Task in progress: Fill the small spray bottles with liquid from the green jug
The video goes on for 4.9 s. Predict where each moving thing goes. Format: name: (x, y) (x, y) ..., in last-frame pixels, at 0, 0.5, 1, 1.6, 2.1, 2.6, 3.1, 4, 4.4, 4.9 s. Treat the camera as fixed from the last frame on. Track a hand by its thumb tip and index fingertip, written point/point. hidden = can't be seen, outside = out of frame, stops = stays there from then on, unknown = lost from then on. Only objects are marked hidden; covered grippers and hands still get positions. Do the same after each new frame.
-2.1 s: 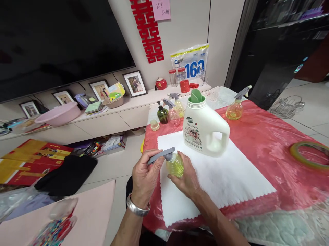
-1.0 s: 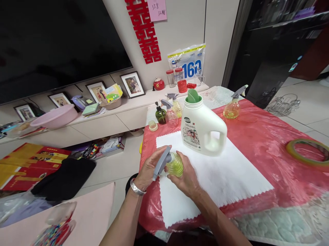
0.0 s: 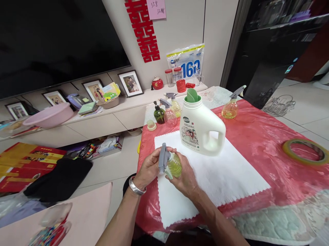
left hand: (167, 162)/(171, 150) (173, 163)/(171, 152) (174, 162)/(169, 152) (171, 162)/(167, 152) (169, 161)/(166, 153) stops

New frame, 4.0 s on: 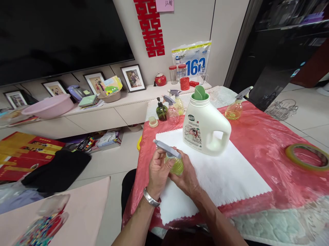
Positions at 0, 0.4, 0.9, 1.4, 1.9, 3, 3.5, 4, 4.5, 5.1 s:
left hand: (175, 158)/(169, 151) (170, 157)/(171, 148) (172, 157)/(170, 146) (175, 158)/(169, 147) (177, 159)/(169, 150) (171, 156)/(171, 147) (170, 155)/(166, 140) (168, 157)/(166, 145) (168, 158)/(170, 148) (168, 157)/(171, 147)
right hand: (169, 170)/(175, 150) (170, 170)/(176, 150) (169, 169)/(177, 150) (169, 169)/(176, 151) (170, 170)/(176, 150) (170, 171)/(176, 149) (172, 153)/(165, 149) (170, 154)/(169, 151) (173, 154)/(172, 149) (173, 154)/(169, 154)

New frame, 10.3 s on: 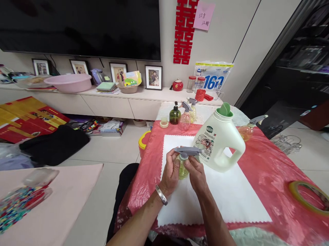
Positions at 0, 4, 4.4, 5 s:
yellow spray bottle with grey trigger: (182, 167) (272, 168) (259, 145) (255, 143)
left hand: (179, 158)/(179, 150) (175, 163)/(174, 154) (172, 164)/(172, 155) (172, 164)/(172, 155)
right hand: (185, 161)/(182, 152) (263, 166)/(277, 159) (259, 139)/(261, 136) (259, 143)/(264, 141)

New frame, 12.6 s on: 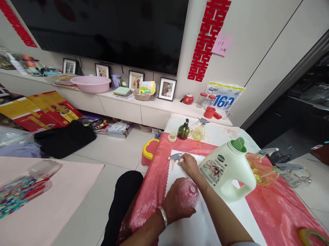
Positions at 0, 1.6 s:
pale green detergent jug: (227, 171) (234, 185)
left hand: (192, 210)/(191, 186) (195, 211)/(188, 179)
right hand: (178, 159)/(181, 158) (252, 198)/(257, 200)

